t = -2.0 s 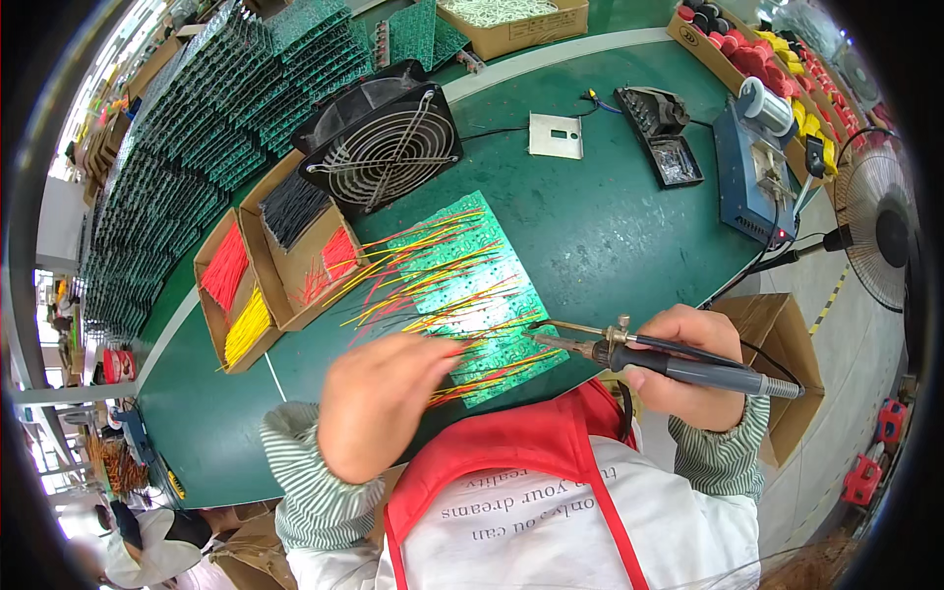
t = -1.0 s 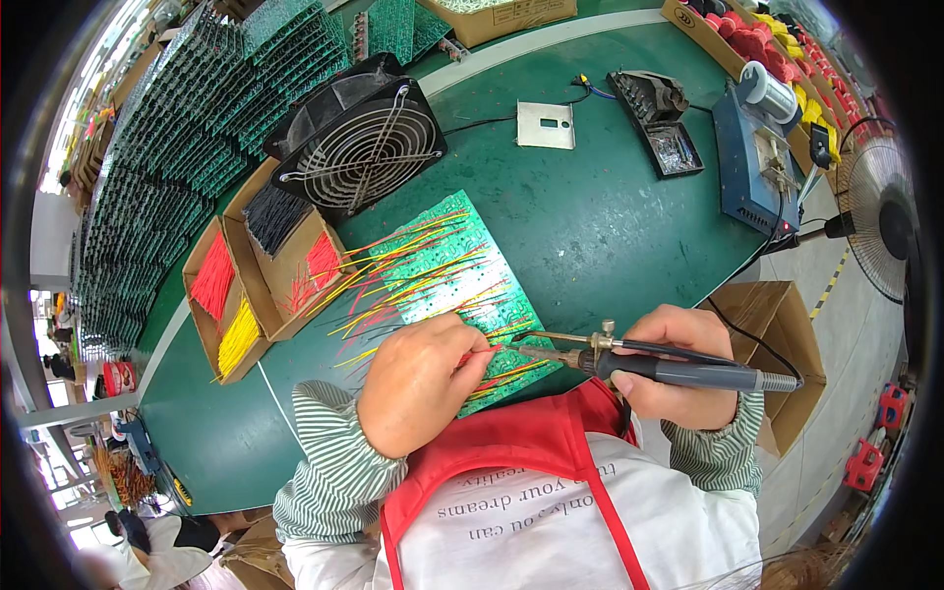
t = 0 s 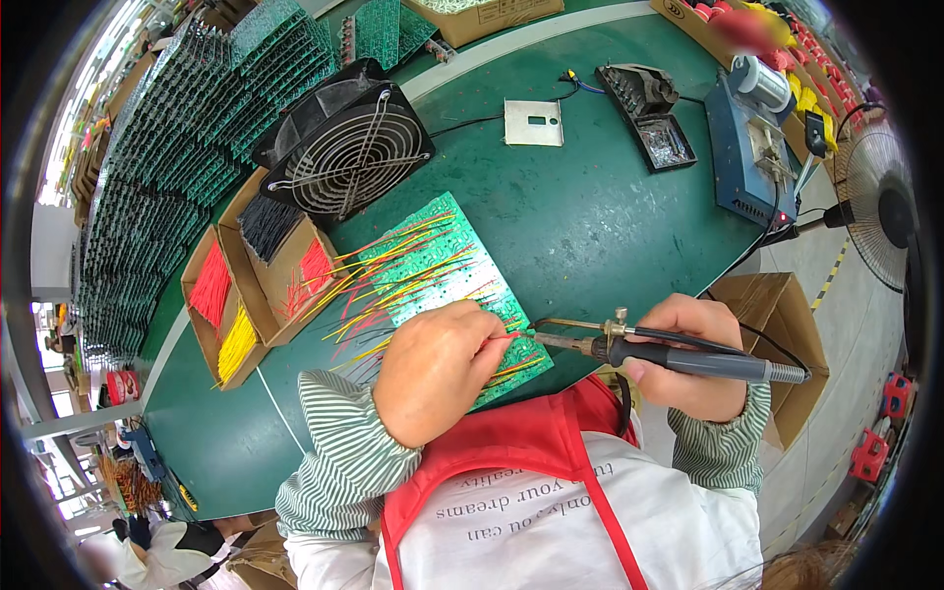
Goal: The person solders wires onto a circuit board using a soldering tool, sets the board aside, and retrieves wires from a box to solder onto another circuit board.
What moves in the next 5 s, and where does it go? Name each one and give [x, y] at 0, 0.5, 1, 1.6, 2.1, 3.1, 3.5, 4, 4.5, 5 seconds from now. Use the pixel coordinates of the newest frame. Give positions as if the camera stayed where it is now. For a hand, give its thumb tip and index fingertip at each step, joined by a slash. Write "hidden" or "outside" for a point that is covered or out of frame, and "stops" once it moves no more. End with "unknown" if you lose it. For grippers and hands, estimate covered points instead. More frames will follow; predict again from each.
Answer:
grey soldering iron with solder feeder: [668, 355] [671, 391] [616, 434] [611, 431] [641, 426] [649, 419] [639, 422] [634, 418] [668, 413] [662, 408]
small bunch of short red wires: [504, 335] [458, 376] [448, 410] [453, 408] [459, 407] [475, 399] [481, 396] [480, 395] [496, 391] [502, 385]
left hand: [502, 344]/[494, 339] [449, 384]/[449, 374] [448, 418]/[439, 414] [450, 416]/[442, 413] [446, 412]/[443, 407] [442, 397]/[437, 389] [479, 404]/[468, 401] [477, 402]/[466, 397] [486, 399]/[479, 392] [496, 394]/[490, 389]
right hand: [632, 365]/[645, 344] [630, 402]/[645, 375] [573, 447]/[585, 426] [566, 444]/[578, 423] [599, 436]/[613, 415] [610, 430]/[625, 406] [600, 433]/[613, 413] [595, 428]/[609, 408] [628, 420]/[643, 400] [625, 416]/[638, 396]

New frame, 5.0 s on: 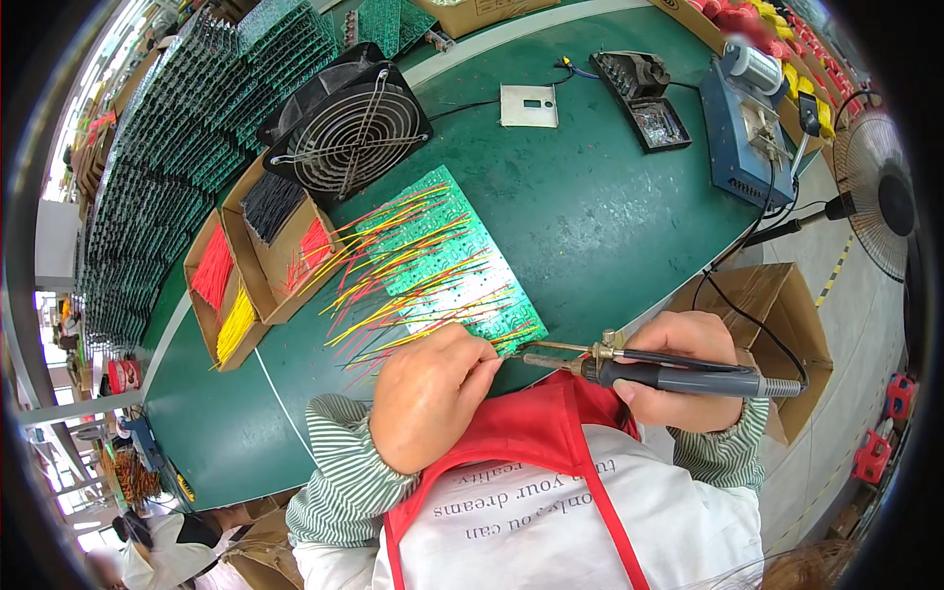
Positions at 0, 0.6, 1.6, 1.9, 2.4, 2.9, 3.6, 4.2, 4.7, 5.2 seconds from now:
grey soldering iron with solder feeder: [661, 376] [660, 376] [687, 365] [683, 363] [691, 328] [670, 289] [675, 270] [673, 296] [650, 284] [633, 255]
green circuit board with red and yellow wires: [450, 271] [450, 271] [450, 271] [450, 271] [450, 271] [450, 271] [427, 281] [188, 403] [207, 414] [195, 401]
small bunch of short red wires: [497, 357] [498, 357] [523, 343] [524, 342] hidden hidden hidden hidden hidden hidden
left hand: [491, 366]/[485, 360] [492, 365]/[484, 359] [515, 351]/[507, 345] [517, 351]/[508, 347] [454, 346]/[449, 340] [297, 236]/[298, 233] [344, 258]/[341, 230] [172, 452]/[164, 439] [219, 433]/[212, 433] [197, 400]/[188, 398]
right hand: [622, 385]/[636, 363] [620, 384]/[633, 363] [651, 373]/[664, 352] [646, 372]/[658, 351] [656, 335]/[671, 313] [636, 296]/[646, 277] [639, 270]/[651, 256] [634, 298]/[645, 278] [610, 292]/[622, 272] [598, 261]/[611, 241]

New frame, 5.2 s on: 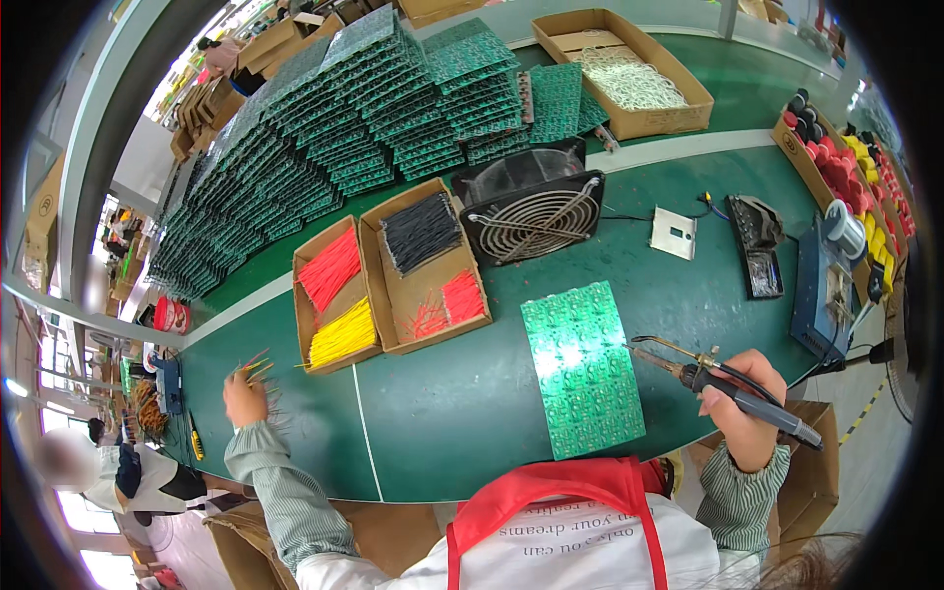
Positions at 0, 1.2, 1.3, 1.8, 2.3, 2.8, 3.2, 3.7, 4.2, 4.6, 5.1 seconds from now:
grey soldering iron with solder feeder: [732, 392] [698, 333] [699, 332] [720, 354] [716, 353] [720, 365] [707, 371] [689, 357] [660, 339] [654, 338] [675, 337]
green circuit board with red and yellow wires: [254, 379] [186, 390] [183, 390] [187, 378] stops
bunch of long red wires: hidden hidden hidden hidden [343, 252] [329, 251] [367, 397] [500, 310] [507, 313] [508, 315] [428, 263]
left hand: [258, 380]/[248, 374] [235, 377]/[226, 368] [232, 368]/[224, 360] [334, 266]/[325, 258] [344, 259]/[340, 257] [332, 268]/[332, 261] [414, 386]/[412, 386] [513, 318]/[505, 312] [527, 321]/[515, 316] [527, 322]/[516, 318] [455, 273]/[449, 265]
right hand: [708, 391]/[719, 378] [707, 334]/[718, 329] [710, 332]/[722, 328] [705, 351]/[718, 343] [699, 353]/[711, 341] [701, 363]/[712, 354] [682, 370]/[693, 356] [654, 358]/[663, 339] [624, 340]/[633, 327] [617, 339]/[626, 326] [642, 339]/[651, 324]

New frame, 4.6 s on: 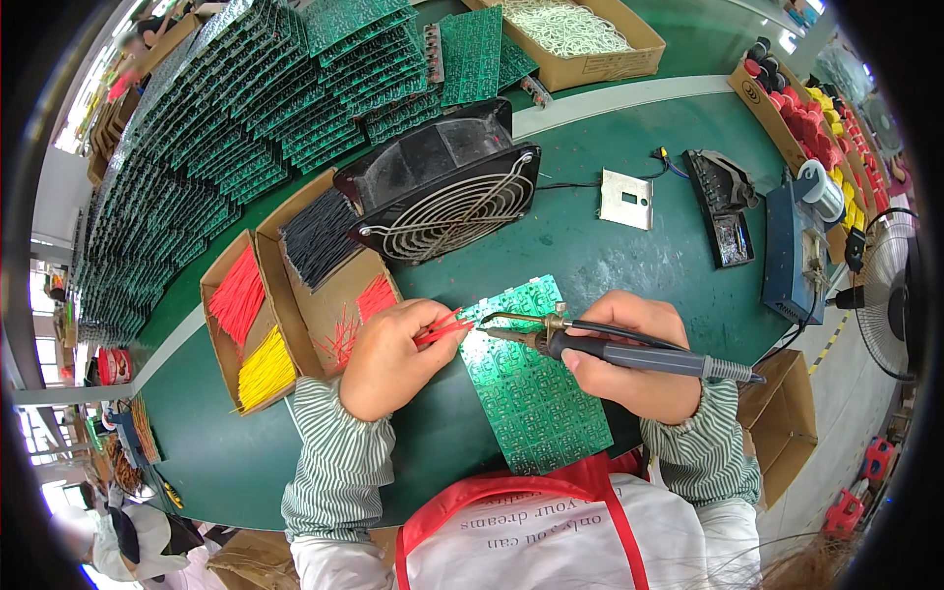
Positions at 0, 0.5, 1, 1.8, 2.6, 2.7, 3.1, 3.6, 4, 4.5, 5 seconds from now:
grey soldering iron with solder feeder: [619, 353] [646, 353] [648, 345] [675, 339] [680, 336] [684, 338] [695, 334] [692, 330] [700, 359] [638, 396] [638, 394]
bunch of long red wires: [437, 329] [329, 289] [466, 318] [482, 312] [490, 306] [427, 257] [526, 293] [526, 291] [412, 265] [452, 365] [457, 363]
left hand: [460, 334]/[446, 329] [362, 294]/[354, 285] [485, 325]/[472, 319] [486, 315]/[477, 306] [493, 308]/[480, 301] [433, 277]/[424, 269] [534, 303]/[522, 292] [534, 303]/[521, 294] [426, 278]/[421, 269] [467, 374]/[458, 366] [469, 374]/[458, 366]
right hand: [573, 360]/[583, 339] [605, 359]/[614, 338] [607, 350]/[617, 331] [637, 347]/[647, 328] [642, 341]/[651, 324] [647, 343]/[655, 326] [660, 335]/[668, 319] [659, 332]/[668, 315] [664, 363]/[673, 343] [593, 401]/[603, 383] [594, 398]/[606, 378]

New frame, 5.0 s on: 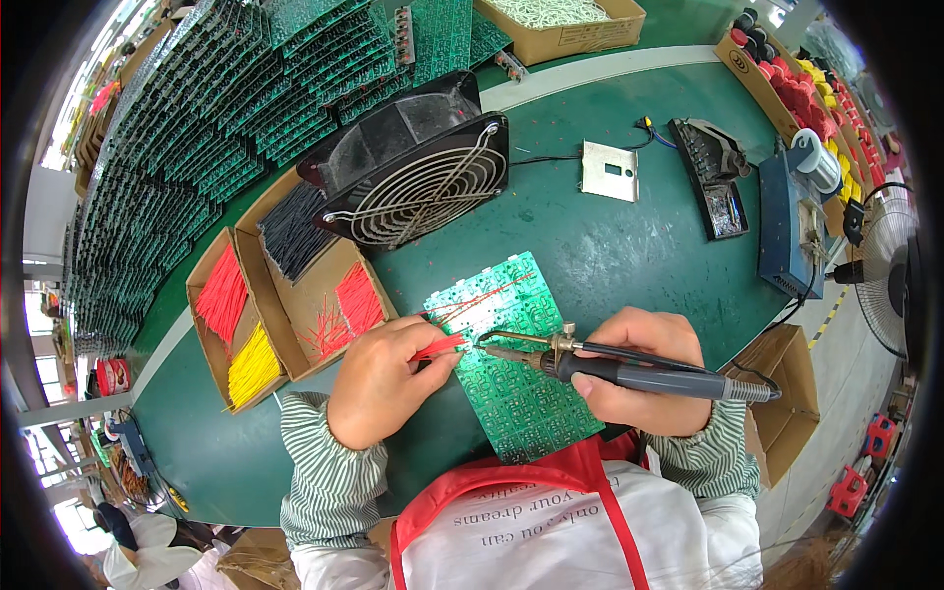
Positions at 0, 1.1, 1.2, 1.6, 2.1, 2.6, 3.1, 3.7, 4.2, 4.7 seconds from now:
grey soldering iron with solder feeder: [627, 375] [696, 335] [696, 333] [655, 372] [644, 370] [671, 369] [669, 361] [689, 362] [695, 353] [701, 354]
bunch of long red wires: [438, 348] [440, 319] [445, 321] [456, 349] [462, 343] [350, 302] [493, 328] [345, 273] [514, 314] [513, 317]
left hand: [451, 358]/[439, 351] [442, 322]/[442, 309] [446, 329]/[447, 314] [470, 353]/[460, 345] [476, 352]/[464, 343] [382, 311]/[371, 304] [502, 333]/[488, 328] [377, 284]/[366, 282] [527, 319]/[514, 312] [526, 322]/[514, 316]
right hand: [580, 381]/[592, 359] [654, 337]/[672, 315] [654, 338]/[670, 314] [614, 380]/[629, 360] [603, 375]/[617, 352] [632, 371]/[647, 351] [631, 363]/[643, 346] [653, 363]/[664, 343] [659, 355]/[669, 336] [666, 357]/[677, 336]

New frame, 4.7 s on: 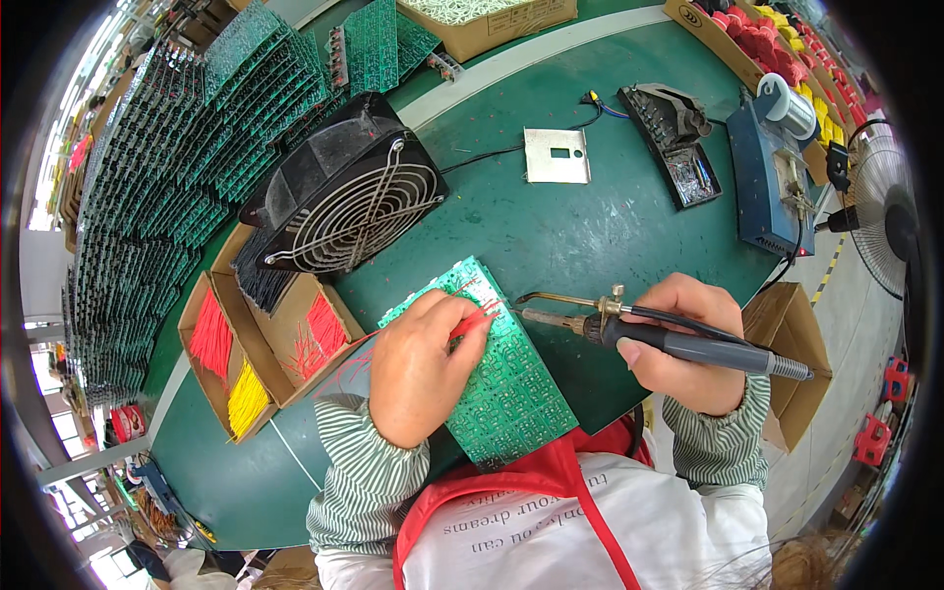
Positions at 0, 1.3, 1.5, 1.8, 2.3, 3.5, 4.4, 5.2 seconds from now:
grey soldering iron with solder feeder: [667, 341] [611, 405] [621, 406] [628, 403] [628, 397] [661, 385] [673, 377] [629, 443]
bunch of long red wires: [468, 323] [383, 391] [343, 398] [442, 390] [445, 387] [444, 367] [485, 369] [429, 441]
left hand: [481, 326]/[468, 322] [384, 392]/[373, 387] [359, 390]/[352, 384] [457, 392]/[447, 389] [462, 388]/[450, 386] [444, 371]/[433, 364] [495, 369]/[484, 365] [429, 438]/[423, 433]
right hand: [626, 349]/[638, 324] [567, 417]/[579, 392] [578, 416]/[592, 391] [585, 411]/[599, 387] [585, 408]/[599, 383] [621, 391]/[634, 368] [634, 383]/[646, 360] [588, 452]/[602, 433]

